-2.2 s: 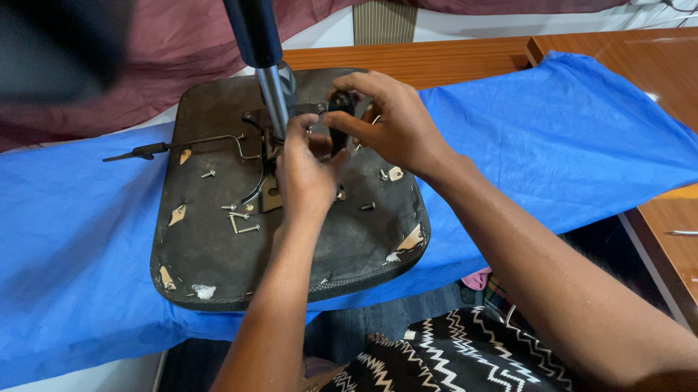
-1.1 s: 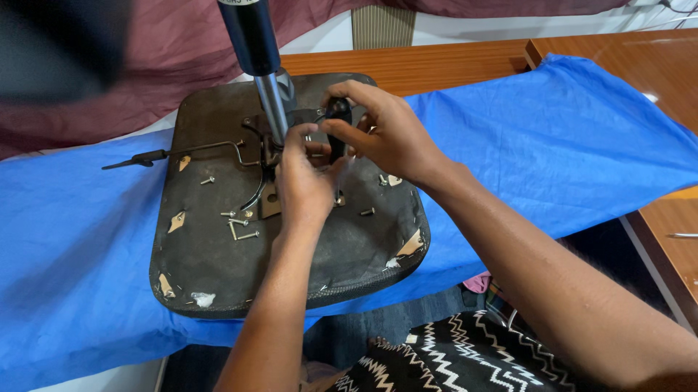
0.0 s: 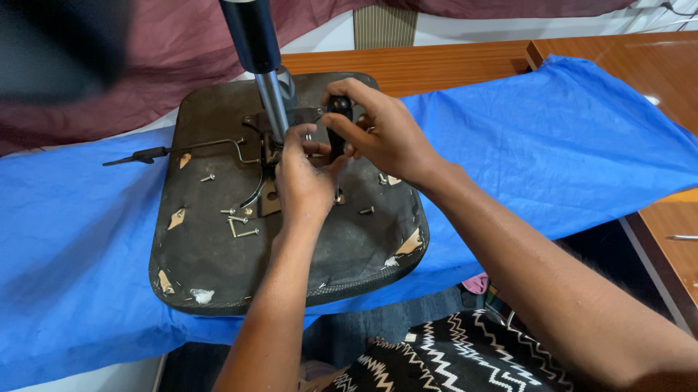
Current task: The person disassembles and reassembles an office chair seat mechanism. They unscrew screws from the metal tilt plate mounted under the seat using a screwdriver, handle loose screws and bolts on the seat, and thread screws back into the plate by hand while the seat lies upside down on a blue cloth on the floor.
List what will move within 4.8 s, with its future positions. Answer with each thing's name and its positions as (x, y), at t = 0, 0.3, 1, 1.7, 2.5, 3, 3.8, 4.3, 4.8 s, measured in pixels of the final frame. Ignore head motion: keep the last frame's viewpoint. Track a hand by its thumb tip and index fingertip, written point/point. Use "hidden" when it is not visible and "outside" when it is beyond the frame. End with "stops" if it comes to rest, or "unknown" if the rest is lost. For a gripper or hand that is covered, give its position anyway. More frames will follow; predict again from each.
black-handled screwdriver: (338, 140) (337, 140) (340, 136) (336, 137) (340, 143) (338, 147) (335, 143) (334, 149) (327, 151)
left hand: (349, 154)/(315, 132) (340, 157)/(314, 126) (352, 149)/(315, 125) (349, 154)/(320, 131) (343, 163)/(323, 132) (344, 163)/(322, 134) (342, 165)/(316, 135) stops
right hand: (323, 121)/(324, 96) (330, 119)/(317, 94) (329, 112)/(335, 88) (327, 120)/(330, 75) (325, 130)/(331, 105) (319, 132)/(334, 114) (323, 125)/(323, 112) (316, 132)/(327, 103) (309, 139)/(317, 114)

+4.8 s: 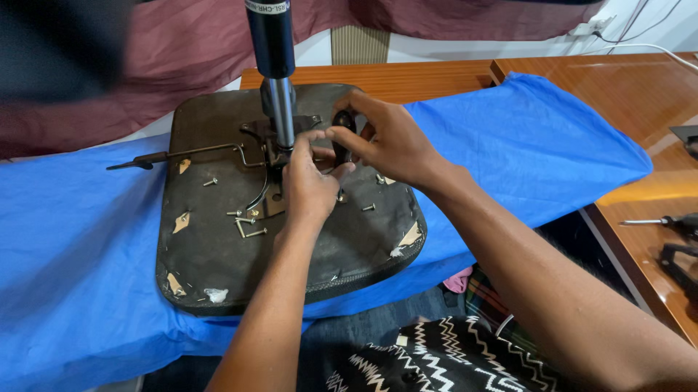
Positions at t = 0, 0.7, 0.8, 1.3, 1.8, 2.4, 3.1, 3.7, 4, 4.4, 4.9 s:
right hand: (334, 135)/(338, 113) (338, 138)/(329, 118) (338, 132)/(331, 116) (334, 134)/(329, 114) (344, 133)/(337, 108) (352, 128)/(340, 111) (346, 126)/(339, 108) (342, 125)/(337, 100) (340, 121)/(355, 103) (352, 117)/(337, 103) (337, 129)/(342, 106)

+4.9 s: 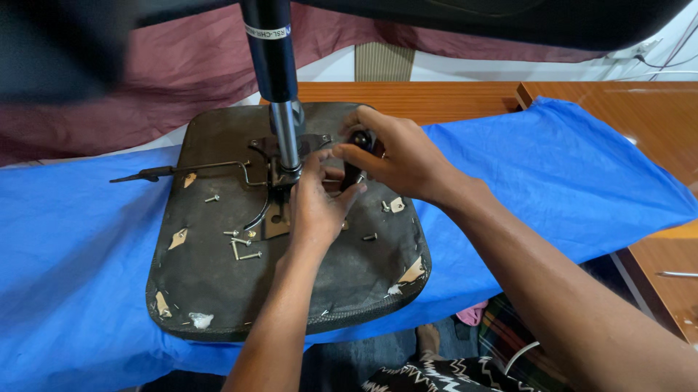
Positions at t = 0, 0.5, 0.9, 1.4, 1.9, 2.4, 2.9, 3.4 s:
black-handled screwdriver: (352, 172) (352, 172) (350, 173) (347, 173) (345, 171) (337, 171) (338, 172) (346, 175)
left hand: (365, 187)/(335, 151) (355, 185)/(333, 149) (355, 187)/(329, 150) (358, 188)/(329, 146) (352, 183)/(328, 146) (343, 183)/(326, 145) (347, 186)/(322, 148) (352, 188)/(327, 148)
right hand: (338, 153)/(346, 129) (342, 162)/(346, 137) (343, 156)/(349, 139) (345, 163)/(348, 132) (348, 156)/(339, 139) (346, 158)/(329, 130) (341, 170)/(331, 123) (339, 171)/(351, 134)

